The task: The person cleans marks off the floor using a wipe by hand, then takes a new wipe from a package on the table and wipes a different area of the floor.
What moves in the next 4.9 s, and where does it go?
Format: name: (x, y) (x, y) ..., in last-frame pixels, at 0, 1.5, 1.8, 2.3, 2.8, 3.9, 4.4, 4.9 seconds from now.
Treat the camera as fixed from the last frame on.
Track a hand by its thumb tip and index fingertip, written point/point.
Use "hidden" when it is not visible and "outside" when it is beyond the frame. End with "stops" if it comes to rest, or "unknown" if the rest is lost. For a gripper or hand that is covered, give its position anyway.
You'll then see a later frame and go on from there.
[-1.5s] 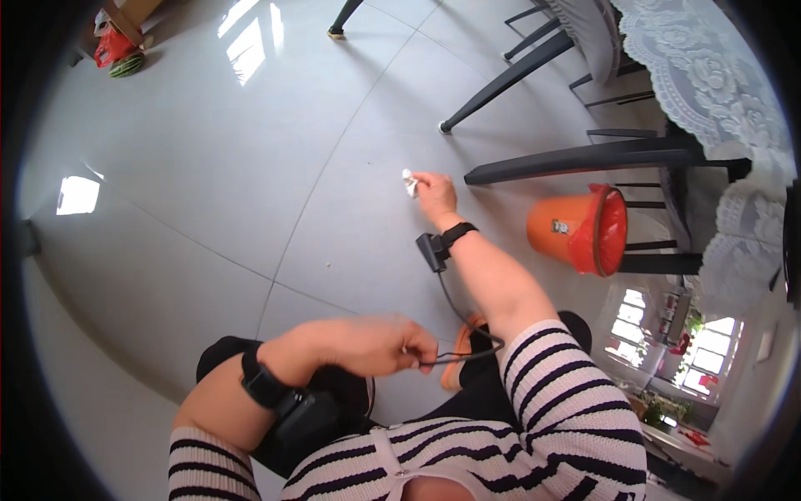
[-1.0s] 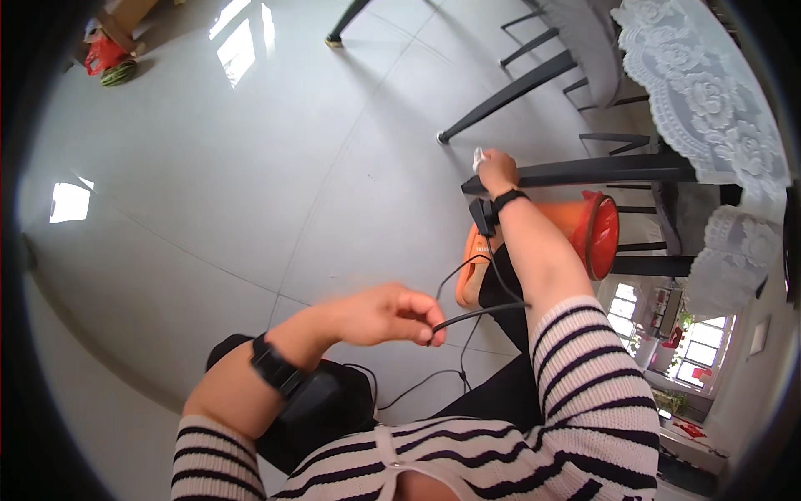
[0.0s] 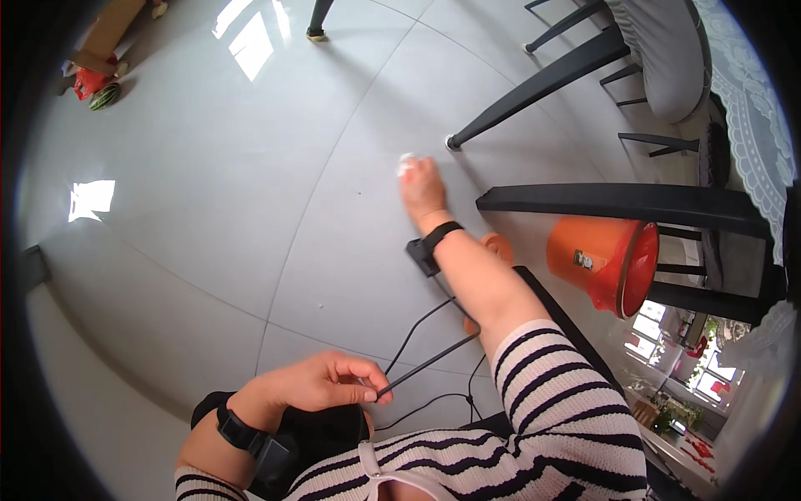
crumpled white wipe: (405, 164) (368, 127) (353, 103) (385, 66) (412, 38) (409, 8) (321, 98) (373, 9)
left hand: (371, 395)/(383, 397) (391, 374)/(403, 371) (399, 349)/(413, 343) (410, 232)/(422, 222) (427, 226)/(438, 218) (422, 243)/(430, 231) (431, 259)/(441, 253) (432, 254)/(441, 243)
right hand: (407, 168)/(409, 163) (380, 130)/(371, 128) (363, 103)/(357, 100) (471, 43)/(475, 48) (422, 41)/(411, 32) (412, 9)/(406, 4) (332, 90)/(317, 95) (373, 11)/(369, 11)

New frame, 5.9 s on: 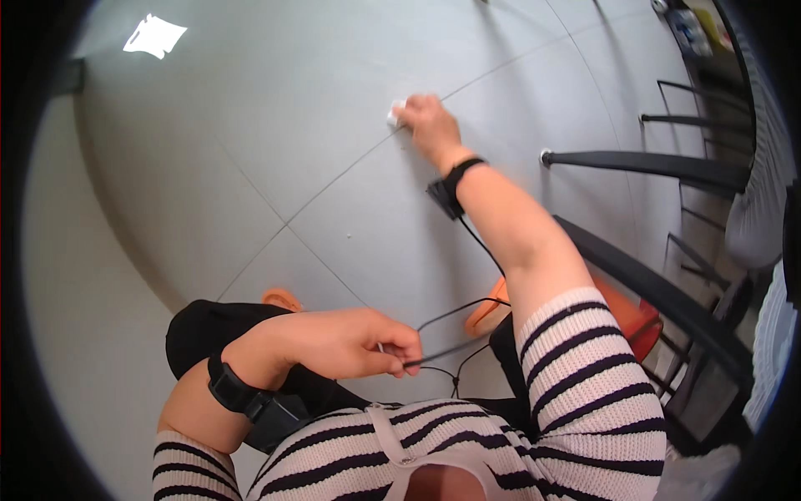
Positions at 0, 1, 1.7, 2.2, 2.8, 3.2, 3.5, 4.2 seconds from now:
crumpled white wipe: (397, 114) (494, 186) (477, 235) (505, 221) (516, 220) (506, 236) stops
left hand: (402, 367)/(412, 371) (362, 389)/(366, 395) (348, 389)/(352, 395) (343, 389)/(348, 397) (358, 390)/(364, 397) (348, 378)/(354, 386) (351, 379)/(355, 386) (352, 383)/(361, 391)
right hand: (414, 118)/(398, 110) (504, 195)/(501, 180) (481, 241)/(482, 231) (507, 234)/(513, 219) (522, 232)/(524, 215) (512, 244)/(514, 231) (514, 241)/(515, 226) (509, 240)/(510, 225)

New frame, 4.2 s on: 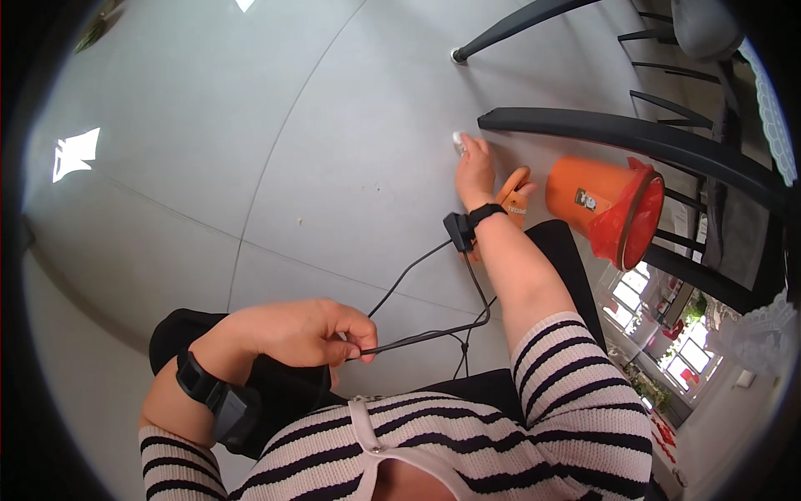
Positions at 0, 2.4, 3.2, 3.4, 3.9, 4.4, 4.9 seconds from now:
crumpled white wipe: (458, 142) (433, 276) (386, 224) (411, 256) (414, 190) (347, 182) (354, 162)
left hand: (353, 352)/(365, 357) (334, 365)/(343, 368) (330, 366)/(329, 361) (329, 367)/(330, 361) (334, 356)/(335, 354) (333, 360)/(328, 356) (343, 362)/(337, 357)
right hand: (465, 147)/(460, 133) (432, 275)/(440, 269) (384, 223)/(391, 220) (409, 252)/(415, 251) (416, 193)/(421, 178) (355, 191)/(355, 170) (366, 159)/(361, 152)

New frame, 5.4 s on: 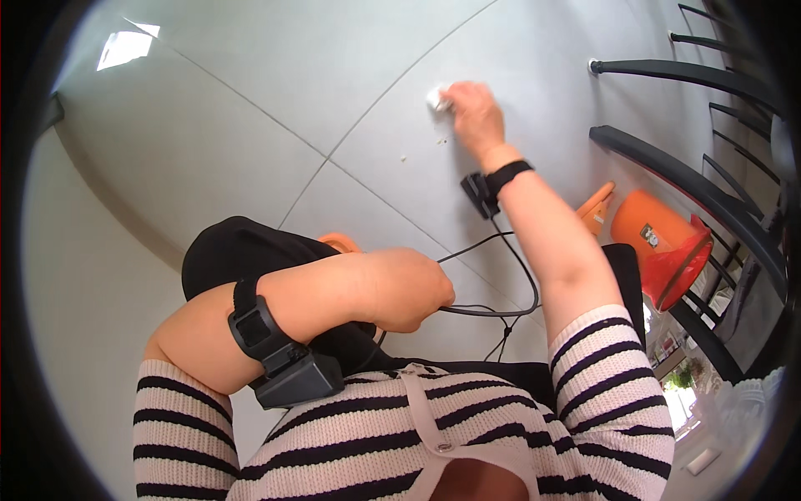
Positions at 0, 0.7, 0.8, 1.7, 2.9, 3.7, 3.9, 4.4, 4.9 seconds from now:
crumpled white wipe: (438, 99) (429, 116) (429, 140) hidden (428, 147) (479, 119) (478, 118) (429, 155) (418, 159)
right hand: (457, 99)/(444, 93) (451, 116)/(435, 112) (447, 139)/(434, 135) (403, 210)/(404, 210) (439, 151)/(437, 147) (487, 122)/(502, 109) (480, 119)/(484, 103) (447, 162)/(432, 150) (425, 163)/(424, 155)

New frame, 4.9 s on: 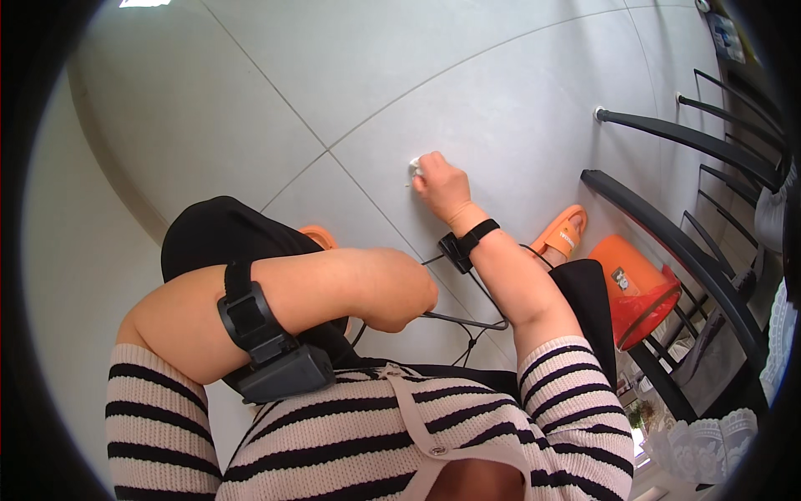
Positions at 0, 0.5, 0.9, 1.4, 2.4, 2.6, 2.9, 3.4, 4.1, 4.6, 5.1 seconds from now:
crumpled white wipe: (416, 168) (491, 171) (416, 179) (396, 181) (470, 175) (412, 176) (384, 208) (469, 240) (447, 228) (455, 218) (447, 229)
left hand: (390, 309)/(396, 310) (395, 309)/(399, 310) (391, 308)/(393, 308) (386, 309)/(391, 309) (386, 310)/(391, 309) (382, 311)/(386, 310) (368, 316)/(375, 314) (369, 329)/(366, 321) (371, 347)/(376, 342) (379, 343)/(376, 337) (398, 358)/(396, 351)
right hand: (422, 172)/(422, 165) (497, 160)/(499, 157) (420, 179)/(422, 167) (403, 186)/(400, 178) (473, 178)/(475, 175) (416, 175)/(420, 170) (392, 209)/(390, 205) (470, 233)/(473, 234) (452, 230)/(455, 229) (460, 217)/(461, 216) (454, 227)/(453, 226)

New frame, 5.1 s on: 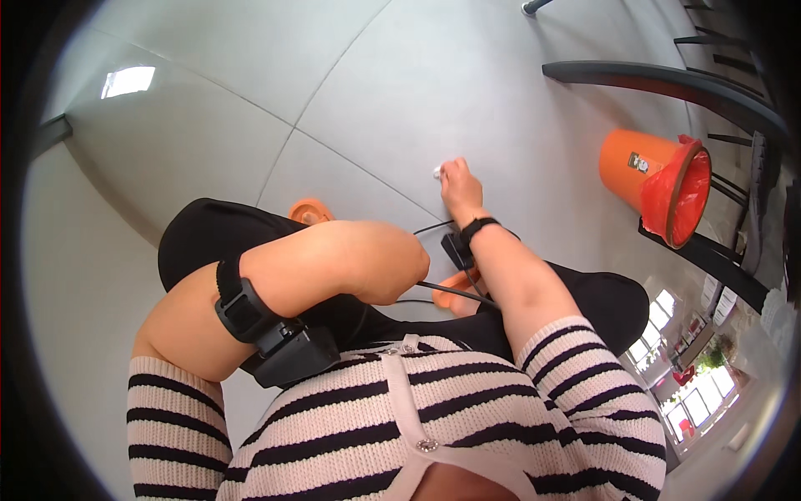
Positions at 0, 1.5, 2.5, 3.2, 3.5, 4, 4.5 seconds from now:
crumpled white wipe: (438, 173) (431, 186) (450, 223) (378, 150) (371, 119) (434, 188) (708, 188)
left hand: (385, 283)/(384, 278) (403, 353)/(404, 350) (454, 365)/(452, 365) (438, 358)/(443, 352) (431, 358)/(436, 348) (455, 356)/(459, 346) (485, 337)/(483, 326)
right hand: (445, 169)/(443, 168) (437, 176)/(434, 176) (464, 216)/(458, 217) (388, 143)/(380, 145) (378, 112)/(374, 114) (425, 178)/(420, 181) (718, 192)/(716, 179)

